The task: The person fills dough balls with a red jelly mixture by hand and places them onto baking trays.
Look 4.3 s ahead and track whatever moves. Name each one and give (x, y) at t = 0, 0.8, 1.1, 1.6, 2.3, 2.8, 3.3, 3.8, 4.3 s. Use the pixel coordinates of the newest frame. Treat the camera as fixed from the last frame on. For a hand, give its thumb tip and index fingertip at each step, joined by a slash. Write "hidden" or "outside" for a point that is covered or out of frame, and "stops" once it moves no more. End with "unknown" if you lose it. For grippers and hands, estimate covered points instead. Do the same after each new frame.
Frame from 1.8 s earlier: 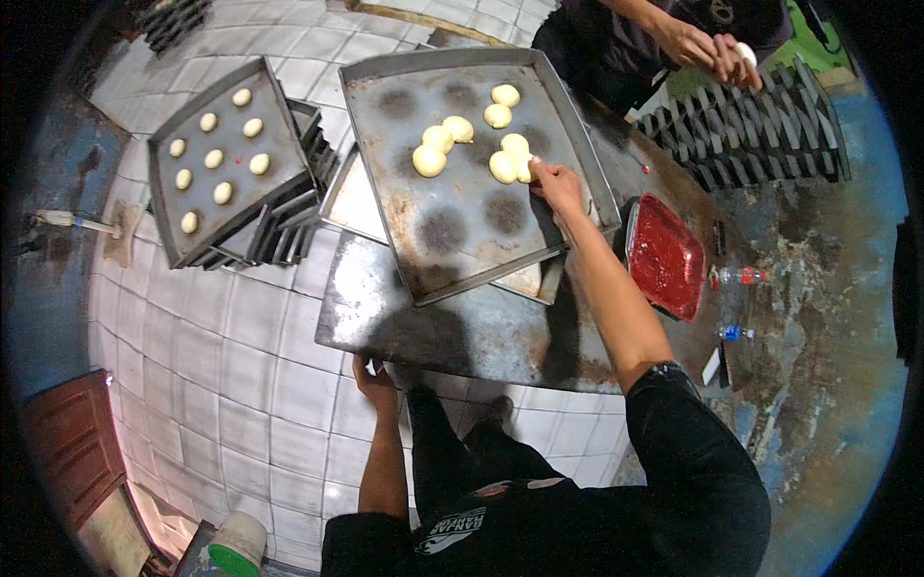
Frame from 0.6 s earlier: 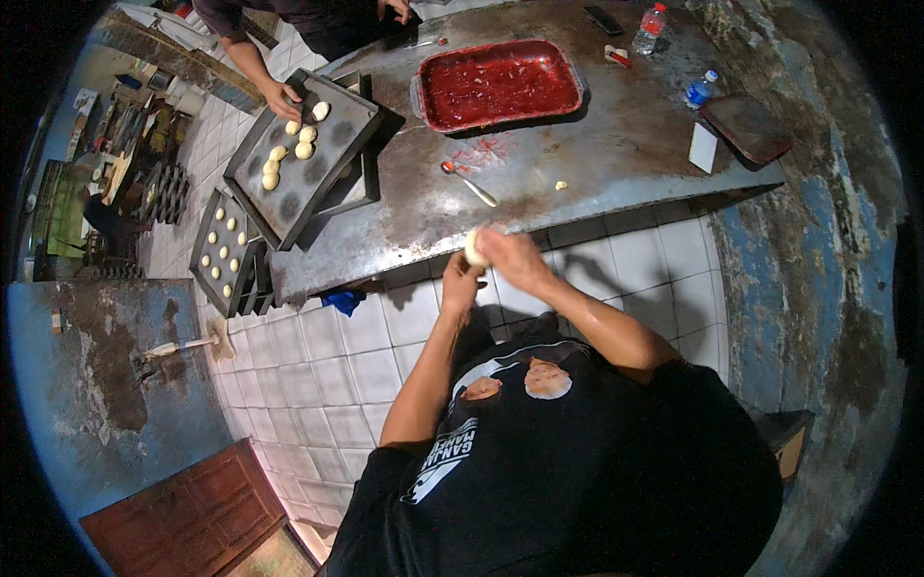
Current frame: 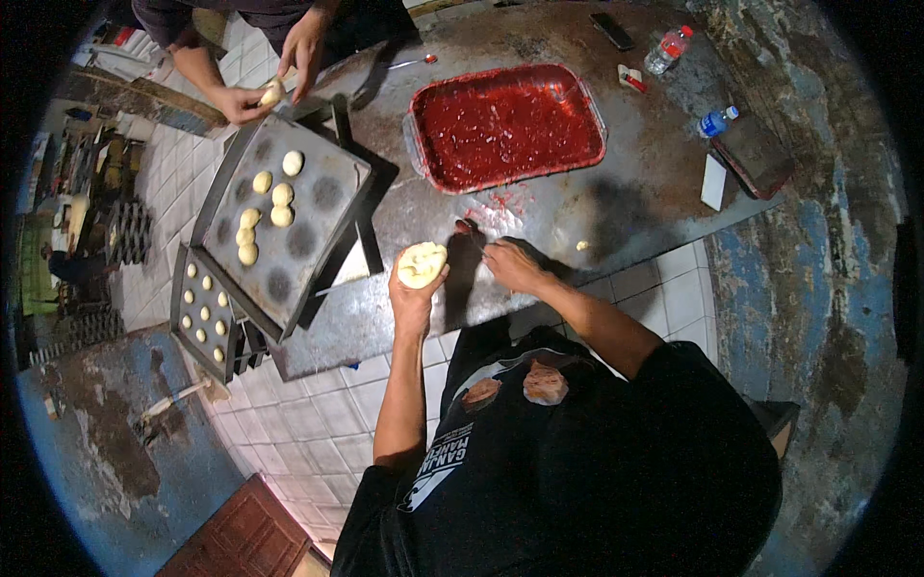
metal spoon: (476, 239) (466, 150) (462, 194) hidden hidden hidden hidden hidden hidden
pale dough ball: (422, 264) (421, 179) (442, 177) (496, 240) (541, 309) (456, 328) (314, 309) (292, 294) (274, 283)
left hand: (448, 269)/(427, 247) (433, 178)/(418, 160) (437, 186)/(430, 161) (530, 245)/(500, 218) (564, 299)/(556, 275) (436, 316)/(459, 301) (293, 317)/(292, 300) (284, 369)/(279, 360) (276, 341)/(278, 330)
right hand: (491, 257)/(491, 253) (493, 165)/(488, 170) (494, 230)/(488, 210) (520, 259)/(505, 224) (568, 307)/(564, 247) (473, 333)/(467, 288) (297, 297)/(310, 301) (296, 295)/(272, 288) (269, 176)/(273, 163)

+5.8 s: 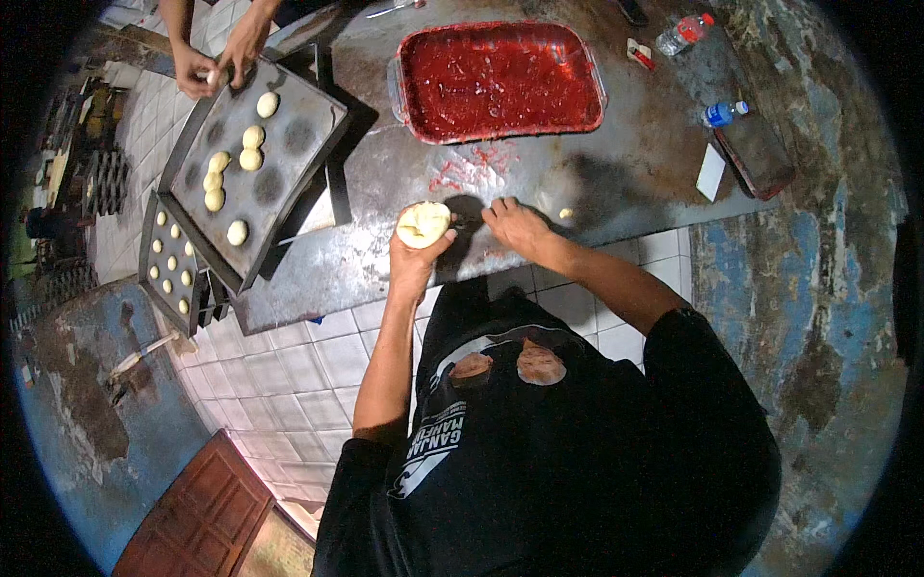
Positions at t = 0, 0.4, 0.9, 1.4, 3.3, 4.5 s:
metal spoon: (468, 221) (479, 109) (460, 102) (470, 164) hidden hidden
pale dough ball: (423, 224) (394, 150) (384, 134) (406, 149) (395, 249) (313, 135)
left hand: (454, 235)/(437, 208) (424, 154)/(397, 126) (406, 133)/(389, 120) (419, 155)/(411, 140) (347, 237)/(379, 192) (232, 188)/(221, 175)
right hand: (500, 227)/(497, 218) (501, 131)/(496, 125) (479, 104)/(477, 111) (495, 188)/(487, 171) (394, 282)/(392, 233) (300, 144)/(287, 134)

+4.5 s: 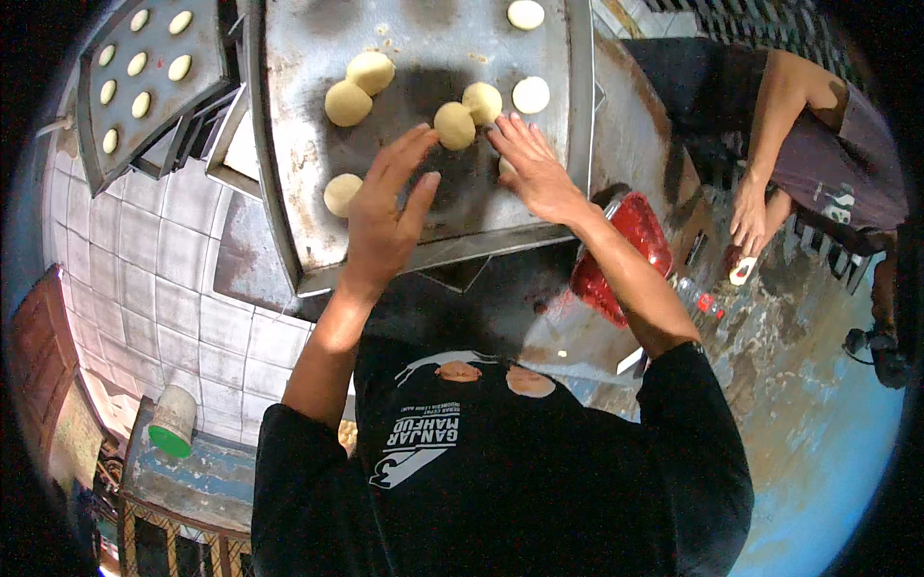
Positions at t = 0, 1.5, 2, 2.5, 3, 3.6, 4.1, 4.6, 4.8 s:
metal spoon: hidden (582, 393) (582, 393) (582, 393) (582, 393) (586, 384) (584, 370) (583, 350) (600, 392)
pale dough ball: (508, 169) (529, 178) stops
pale dough ball: (482, 102) (509, 385) (557, 357) (512, 381) (494, 373) (475, 394) (482, 369) (482, 367) (478, 358)
left hand: (430, 175)/(431, 132) (507, 370)/(512, 367) (563, 344)/(561, 346) (515, 368)/(516, 357) (506, 384)/(502, 349) (489, 399)/(484, 373) (493, 375)/(491, 351) (493, 373)/(492, 349) (487, 362)/(488, 341)
right hand: (499, 171)/(493, 135) (529, 381)/(526, 370) (561, 357)/(561, 346) (523, 393)/(525, 386) (539, 333)/(543, 327) (545, 326)/(545, 319) (545, 310)/(540, 303) (541, 293)/(535, 290) (548, 321)/(540, 315)

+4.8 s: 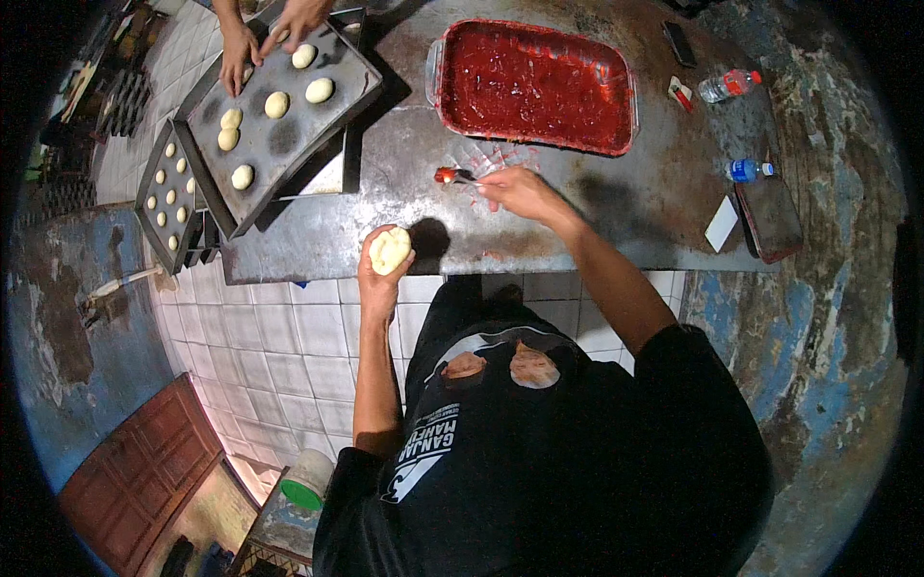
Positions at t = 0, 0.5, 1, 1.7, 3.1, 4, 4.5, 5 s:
metal spoon: (461, 179) (468, 141) (476, 103) hidden hidden (510, 186) stops
pale dough ball: (390, 250) (415, 172) (457, 114) (503, 209) (496, 355) (338, 248) (277, 141) (280, 135)
left hand: (412, 255)/(393, 229) (438, 190)/(426, 161) (478, 127)/(452, 101) (527, 218)/(505, 180) (512, 316)/(510, 291) (312, 210)/(344, 172) (230, 220)/(226, 208) (219, 201)/(213, 188)
right hand: (483, 188)/(482, 192) (544, 135)/(550, 140) (511, 139)/(508, 123) (527, 213)/(504, 184) (506, 328)/(503, 268) (342, 205)/(334, 209) (294, 149)/(280, 131) (237, 108)/(239, 99)

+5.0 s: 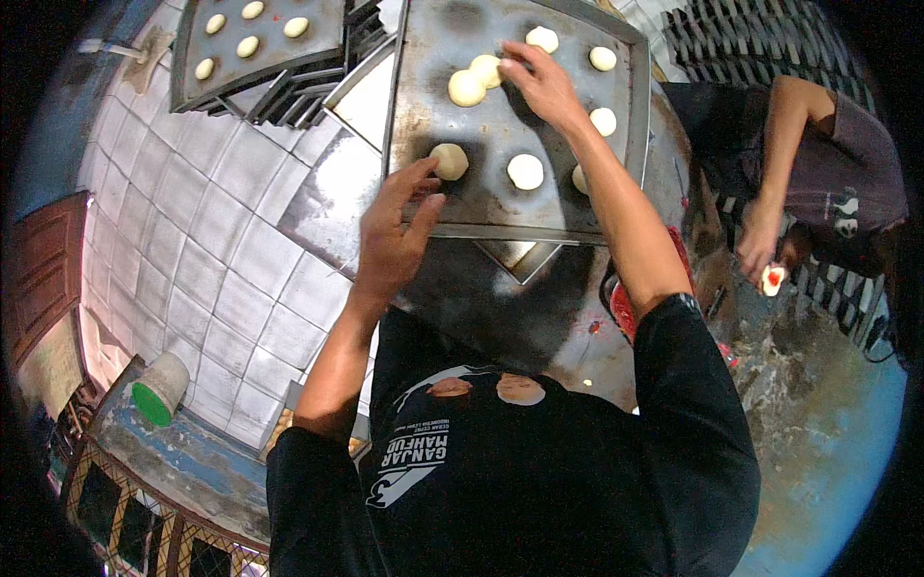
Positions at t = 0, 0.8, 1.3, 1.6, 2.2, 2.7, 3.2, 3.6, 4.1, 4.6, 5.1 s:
metal spoon: (589, 343) (589, 343) (589, 343) (589, 343) (589, 343) (589, 343) (589, 343) (600, 331) (639, 293) (617, 327) hidden
pale dough ball: (487, 69) (585, 370) (534, 408) (542, 401) (586, 357) (624, 423) (548, 385) (600, 342) (618, 281) (616, 296) (611, 391)
pale dough ball: (466, 88) (562, 343) (574, 326) (575, 310) (552, 129) (552, 129) (552, 129) (552, 129) (552, 129) hidden hidden
left hand: (437, 196)/(437, 161) (562, 331)/(565, 313) (547, 338)/(555, 322) (571, 309)/(577, 298) (573, 314)/(572, 293) (632, 402)/(616, 403) (544, 388)/(555, 373) (595, 351)/(605, 335) (613, 293)/(623, 267) (611, 294)/(615, 276) (600, 386)/(609, 362)
right hand: (503, 65)/(502, 48) (590, 362)/(587, 350) (540, 409)/(537, 399) (549, 404)/(547, 396) (588, 359)/(587, 348) (619, 420)/(622, 405) (579, 377)/(578, 370) (590, 355)/(589, 347) (638, 304)/(632, 298) (606, 356)/(615, 343) (610, 408)/(632, 393)

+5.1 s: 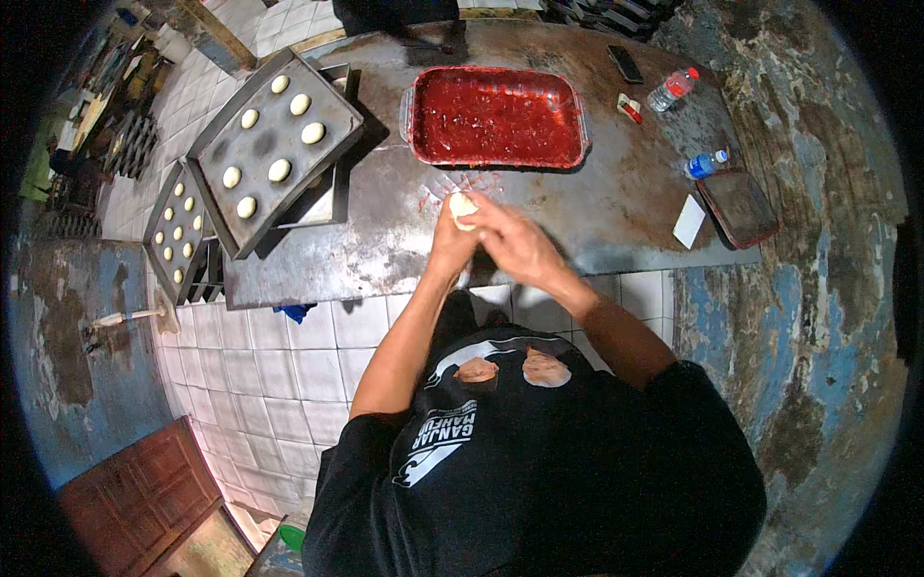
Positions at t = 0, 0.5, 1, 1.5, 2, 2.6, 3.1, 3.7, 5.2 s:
pale dough ball: (463, 211) (517, 254) (507, 266) (474, 265) (448, 259) (447, 233) (346, 228) (243, 138) (250, 136)
left hand: (494, 224)/(474, 196) (511, 237)/(516, 232) (514, 253)/(494, 226) (504, 252)/(502, 234) (482, 256)/(485, 232) (467, 226)/(460, 211) (335, 212)/(363, 198) (244, 211)/(240, 200) (315, 328)/(312, 310)
right hand: (492, 226)/(479, 188) (558, 243)/(587, 206) (544, 244)/(584, 193) (509, 258)/(536, 213) (475, 251)/(479, 201) (469, 204)/(466, 153) (363, 252)/(357, 210) (259, 137)/(262, 119) (491, 127)/(481, 99)

